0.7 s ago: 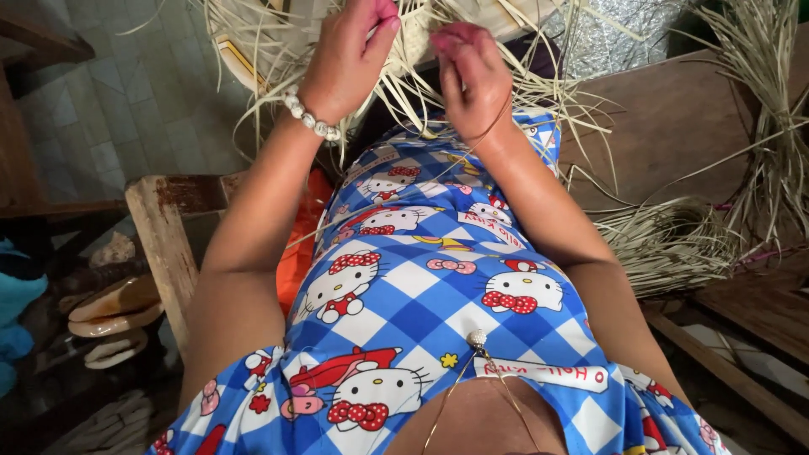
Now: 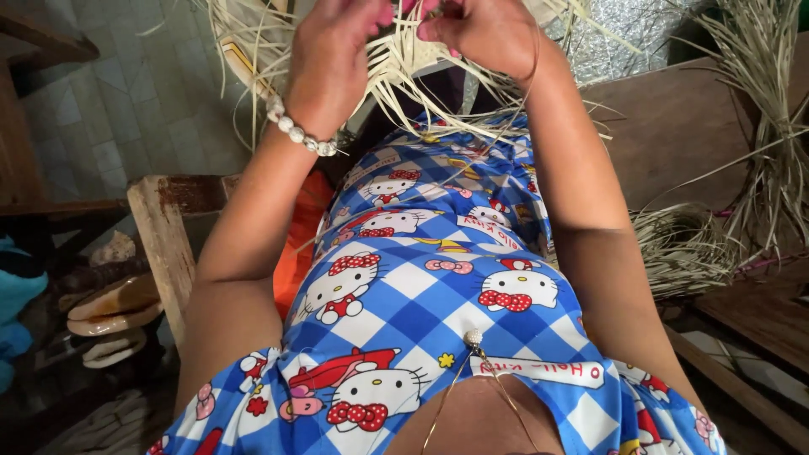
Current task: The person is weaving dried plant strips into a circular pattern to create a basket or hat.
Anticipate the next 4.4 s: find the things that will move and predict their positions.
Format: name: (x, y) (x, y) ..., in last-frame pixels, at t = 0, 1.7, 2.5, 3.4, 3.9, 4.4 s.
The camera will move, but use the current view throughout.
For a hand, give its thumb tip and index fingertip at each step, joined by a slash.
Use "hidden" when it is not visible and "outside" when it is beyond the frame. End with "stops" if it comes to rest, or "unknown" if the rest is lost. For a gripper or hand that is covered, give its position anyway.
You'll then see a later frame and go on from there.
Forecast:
partly woven straw piece: (399, 45) (395, 39) (395, 42) (389, 44) stops
left hand: (356, 32)/(381, 24) (356, 27)/(347, 32) (348, 58)/(358, 46) (336, 56)/(354, 50) (326, 41)/(332, 44) (346, 44)/(343, 42)
right hand: (419, 30)/(419, 22) (408, 6)/(401, 8) (404, 11)/(396, 13) (398, 18)/(395, 9) (396, 6)/(390, 13) (398, 6)/(390, 16)

